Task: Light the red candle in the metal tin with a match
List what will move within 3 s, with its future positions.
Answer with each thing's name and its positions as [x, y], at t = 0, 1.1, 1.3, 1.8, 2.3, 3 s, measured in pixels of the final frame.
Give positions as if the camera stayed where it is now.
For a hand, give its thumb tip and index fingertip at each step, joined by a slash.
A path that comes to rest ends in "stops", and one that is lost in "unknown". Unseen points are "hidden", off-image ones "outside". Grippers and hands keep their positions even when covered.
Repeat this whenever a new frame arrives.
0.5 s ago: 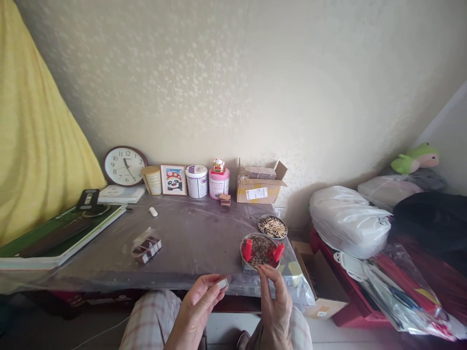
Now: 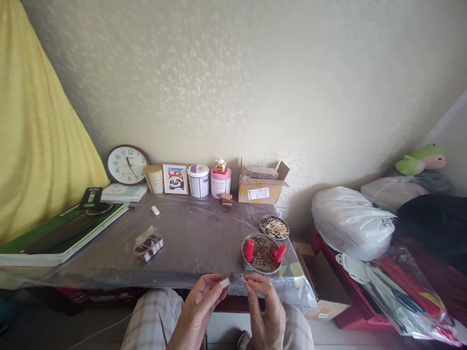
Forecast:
small matchbox: [226, 281] [219, 284] [217, 283] [215, 285] stops
wooden match: [244, 278] [269, 256] [265, 252] [261, 245] [258, 244] [257, 243]
left hand: [220, 281]/[223, 279] [210, 284]/[213, 285] [209, 284]/[213, 286] [205, 286]/[210, 288] stops
right hand: [251, 286]/[248, 285] [278, 261]/[273, 261] [272, 256]/[271, 257] [268, 249]/[266, 251] [264, 247]/[263, 248] [264, 246]/[262, 248]

